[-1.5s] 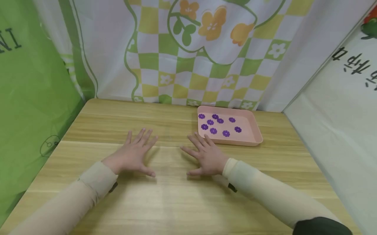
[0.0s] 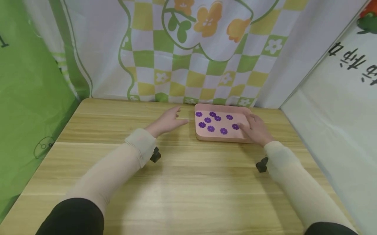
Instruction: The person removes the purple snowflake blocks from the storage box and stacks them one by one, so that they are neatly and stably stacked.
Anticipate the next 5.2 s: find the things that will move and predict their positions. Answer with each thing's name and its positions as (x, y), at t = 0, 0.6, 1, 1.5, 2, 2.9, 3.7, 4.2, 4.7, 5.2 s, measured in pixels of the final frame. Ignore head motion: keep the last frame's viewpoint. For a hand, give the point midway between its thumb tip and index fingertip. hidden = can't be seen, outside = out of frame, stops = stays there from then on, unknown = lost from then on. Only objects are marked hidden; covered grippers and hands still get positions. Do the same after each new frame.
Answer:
pink plastic tray: (226, 123) (226, 123) (226, 123) (209, 127) (194, 132) (188, 140) (184, 142) stops
purple snowflake block: (236, 127) (236, 127) (235, 127) (220, 132) (205, 136) (200, 143) stops
purple snowflake block: (229, 117) (229, 117) (229, 117) (214, 121) (200, 125) (195, 131) stops
purple snowflake block: (224, 131) (224, 131) (223, 131) (207, 136) (191, 141) (186, 148) (183, 150) stops
purple snowflake block: (217, 118) (217, 118) (217, 118) (202, 122) (187, 126) (181, 133) stops
left hand: (188, 112) (204, 120) (198, 123) (181, 129) (171, 131) (161, 141) stops
right hand: (243, 117) (260, 121) unknown

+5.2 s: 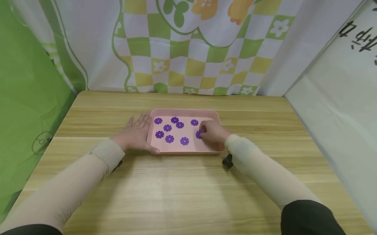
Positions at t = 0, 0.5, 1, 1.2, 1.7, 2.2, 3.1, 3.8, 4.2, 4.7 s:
purple snowflake block: (200, 134) (202, 131) (219, 122) (224, 124) (234, 128) (235, 132) stops
right hand: (203, 133) (208, 129) (223, 121) (229, 122) (239, 127) (240, 129) (240, 131) (225, 120) (207, 115) (195, 123)

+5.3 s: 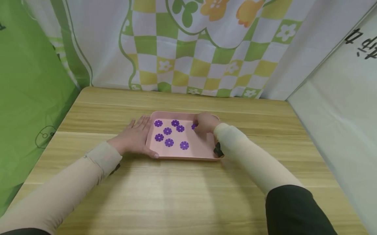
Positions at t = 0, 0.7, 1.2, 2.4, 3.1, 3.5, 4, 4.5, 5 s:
purple snowflake block: (194, 127) (197, 127) (209, 118) (238, 126) (239, 133) stops
right hand: (197, 129) (201, 124) (214, 116) (243, 124) (245, 130) (244, 131) (243, 132) (242, 132) (232, 120)

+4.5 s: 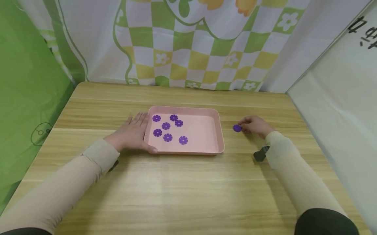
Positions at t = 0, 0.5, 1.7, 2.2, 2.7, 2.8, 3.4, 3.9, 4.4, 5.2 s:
purple snowflake block: (183, 140) (183, 140) (183, 140) (183, 140) (183, 140) (183, 140) (185, 139) (186, 133) (199, 127) (224, 120)
right hand: (242, 125) (232, 114) (184, 140) (185, 142) (187, 141) (187, 141) (189, 138) (192, 131) (205, 126) (229, 118)

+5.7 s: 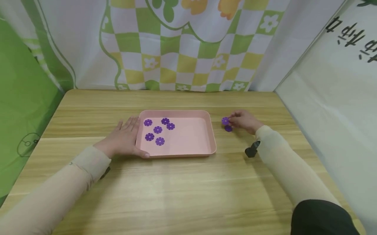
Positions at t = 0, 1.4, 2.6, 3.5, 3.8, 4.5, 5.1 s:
right hand: (230, 119) (234, 125) (231, 127) (230, 128) (230, 125) (212, 110) (181, 116)

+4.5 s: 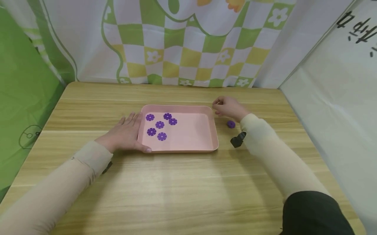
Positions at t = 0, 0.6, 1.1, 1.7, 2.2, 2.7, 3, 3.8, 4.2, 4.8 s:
purple snowflake block: (173, 121) (173, 121) (173, 121) (172, 121) (173, 121) (179, 115) (188, 112) (206, 107) (219, 110) (231, 117)
right hand: (215, 106) (183, 112) (177, 118) (177, 124) (179, 121) (185, 114) (193, 111) (211, 106) (224, 108) (235, 115)

